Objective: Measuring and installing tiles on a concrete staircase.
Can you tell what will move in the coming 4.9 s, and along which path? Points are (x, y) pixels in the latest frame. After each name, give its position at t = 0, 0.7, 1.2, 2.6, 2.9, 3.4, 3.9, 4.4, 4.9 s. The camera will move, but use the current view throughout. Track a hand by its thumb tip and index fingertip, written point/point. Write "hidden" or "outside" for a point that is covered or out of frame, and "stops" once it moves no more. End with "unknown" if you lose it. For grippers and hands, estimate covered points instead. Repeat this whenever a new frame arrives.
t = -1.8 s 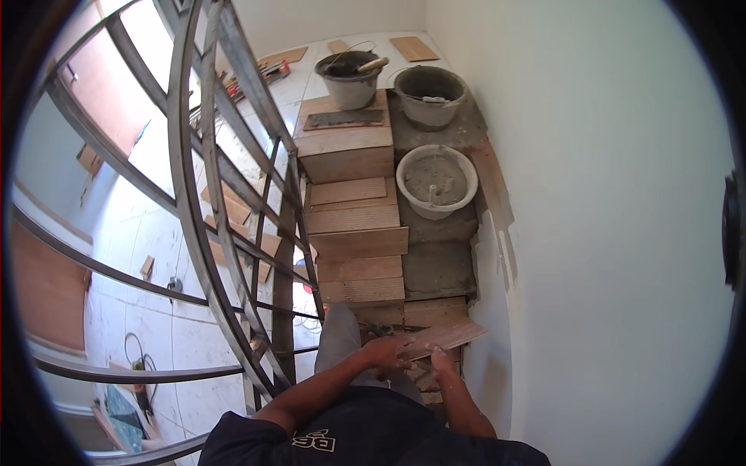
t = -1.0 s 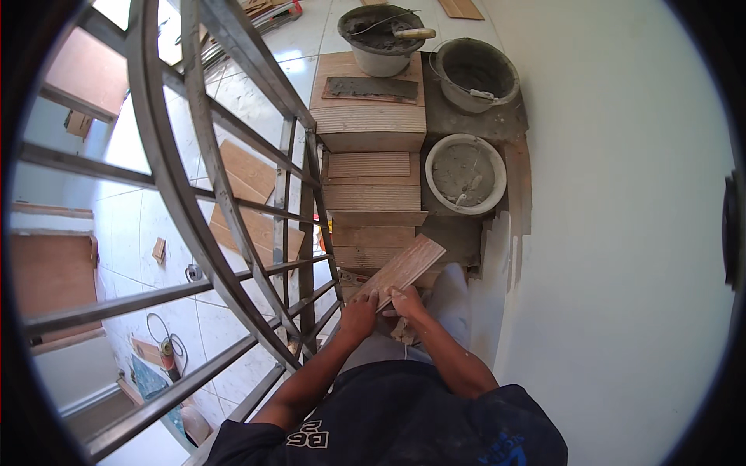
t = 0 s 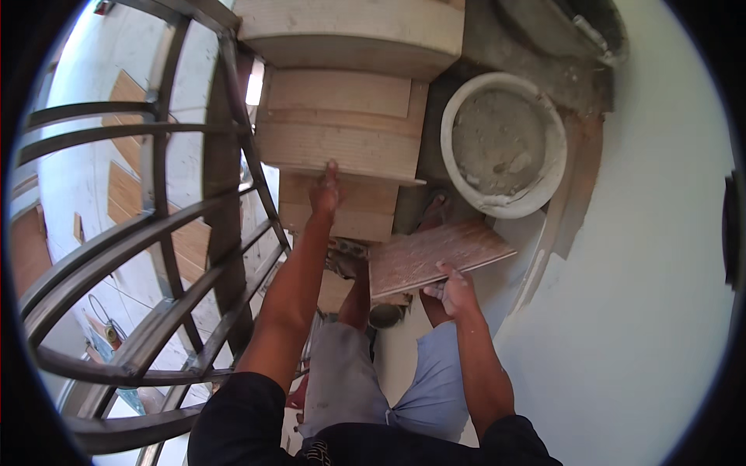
short wood-look tile with brown back: (437, 256) (418, 263) (413, 258) (364, 214) (352, 195) (347, 183) (346, 178) (344, 181) (354, 194)
long wood-look tile with brown back: (346, 175) (346, 175) (346, 181) (324, 287) (324, 287) (322, 286) (315, 283) (317, 280) (322, 280)
left hand: (333, 163)/(338, 178) (323, 171)/(298, 177) (316, 170)/(286, 171) (321, 305)/(315, 298) (321, 310)/(316, 303) (316, 308)/(310, 302) (312, 305)/(305, 296) stops
right hand: (440, 265)/(437, 261) (423, 275)/(423, 277) (419, 274)/(427, 275) (396, 226)/(397, 221) (381, 195)/(384, 193) (379, 183)/(380, 182) (374, 175)/(383, 170) (378, 183)/(382, 173) (381, 194)/(379, 187)

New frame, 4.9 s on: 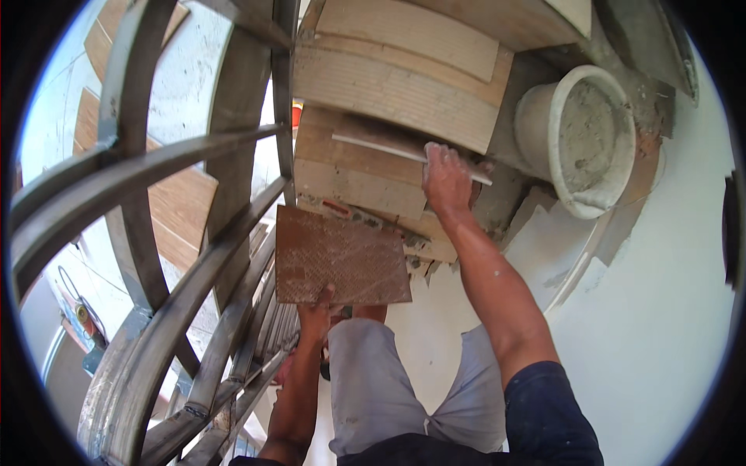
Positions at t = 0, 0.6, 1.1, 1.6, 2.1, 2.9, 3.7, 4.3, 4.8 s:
short wood-look tile with brown back: (410, 155) (413, 150) (410, 123) (410, 123) (418, 128) (403, 164) outside outside outside
long wood-look tile with brown back: (342, 259) (359, 235) (365, 236) (365, 252) (356, 253) (350, 264) (364, 265) (355, 263) (355, 262)
narrow ribbed tile strip: (408, 35) (408, 35) (408, 35) (388, 35) (398, 44) stops
left hand: (332, 287)/(317, 273) (349, 261)/(338, 251) (355, 264)/(345, 256) (356, 280)/(345, 272) (351, 281)/(343, 274) (343, 293)/(334, 283) (360, 295)/(347, 284) (351, 291)/(338, 282) (350, 292)/(337, 281)
right hand: (433, 160)/(432, 152) (438, 164)/(438, 158) (429, 110)/(443, 95) (417, 79)/(435, 38) (417, 174)/(422, 136) (430, 181)/(424, 171) (486, 9)/outside outside outside

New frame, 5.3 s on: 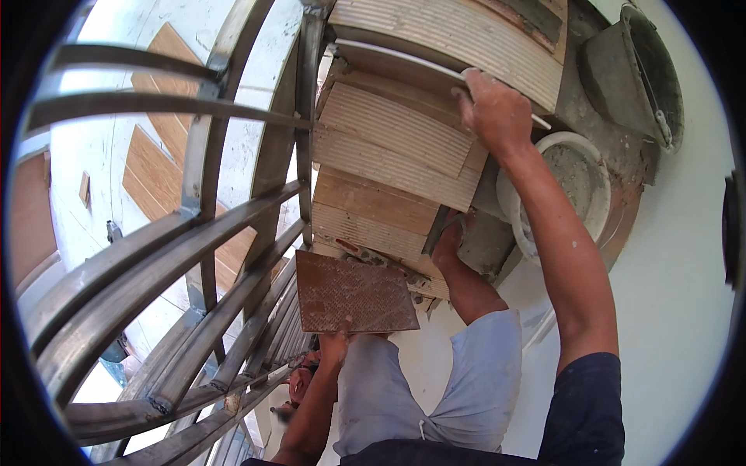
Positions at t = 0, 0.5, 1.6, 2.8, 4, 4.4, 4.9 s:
short wood-look tile with brown back: (434, 76) (413, 99) (680, 106) hidden hidden hidden hidden
long wood-look tile with brown back: (354, 294) (364, 326) hidden hidden hidden hidden hidden
left hand: (349, 318)/(341, 309) (368, 366)/(343, 353) unknown
right hand: (464, 91)/(473, 82) (451, 106)/(447, 103) unknown

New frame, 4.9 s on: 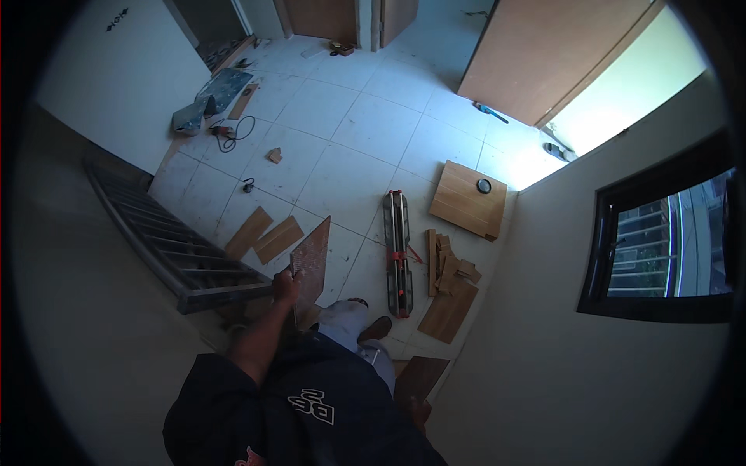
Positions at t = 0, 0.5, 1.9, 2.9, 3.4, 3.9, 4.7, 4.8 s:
short wood-look tile with brown back: (420, 381) (443, 336) (316, 166) (313, 192) stops
long wood-look tile with brown back: (310, 266) (288, 287) (304, 204) (288, 192) stops
tape measure with wrist strap: (247, 186) (247, 186) (247, 186) (247, 186) (247, 186) (251, 184) (318, 211) (325, 216)
left hand: (303, 267)/(294, 270) (273, 285)/(269, 292) (282, 199)/(283, 201) (282, 201)/(287, 205) (275, 196)/(273, 201) (257, 186)/(248, 181) (319, 211)/(320, 214) (334, 217)/(335, 222)
right hand: (412, 394)/(418, 395) (444, 348)/(452, 348) (333, 172)/(326, 168) (314, 209)/(311, 195) (315, 211)/(312, 197) (356, 224)/(355, 217) (349, 232)/(348, 225) (348, 229)/(346, 222)

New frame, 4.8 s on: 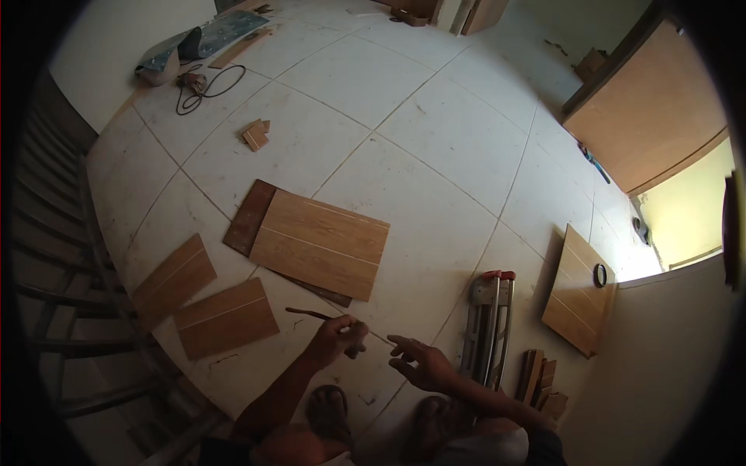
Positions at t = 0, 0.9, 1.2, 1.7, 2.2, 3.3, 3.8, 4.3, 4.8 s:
tape measure with wrist strap: (351, 341) (433, 344) (408, 368) (440, 368) (412, 371) (451, 371) (466, 370) (538, 396) (384, 405)
wide wood-look tile with two pale lines: hidden (505, 456) (500, 447) (495, 449) (488, 457) (531, 463) (587, 455) (523, 384) (425, 368)
left hand: (365, 328)/(362, 335) (402, 340)/(393, 326) (383, 364)/(374, 348) (408, 368)/(398, 352) (381, 382)/(369, 363) (414, 380)/(404, 362) (421, 375)/(419, 359) (486, 396)/(490, 355) (388, 404)/(367, 395)
right hand: (396, 362)/(392, 340) outside outside outside outside outside (621, 463)/outside (581, 385)/(620, 359) (380, 356)/(408, 314)

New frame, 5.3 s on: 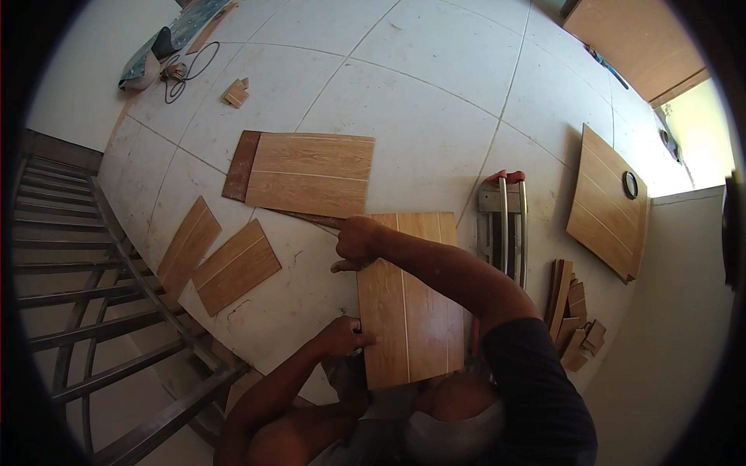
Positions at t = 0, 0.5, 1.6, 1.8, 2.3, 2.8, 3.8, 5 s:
tape measure with wrist strap: (357, 338) (353, 337) (343, 248) (331, 243) (336, 230) stops
left hand: (379, 339)/(370, 336) (373, 340)/(364, 338) (368, 263)/(356, 247) (345, 237)/(339, 240) (348, 228)/(334, 229) (346, 226)/(328, 229) (340, 223)/(328, 222) (339, 224)/(326, 223)
right hand: (334, 272)/(355, 252) (331, 273)/(345, 263) (419, 231)/(423, 234) (435, 204)/(436, 207) (437, 215)/(437, 206) stops

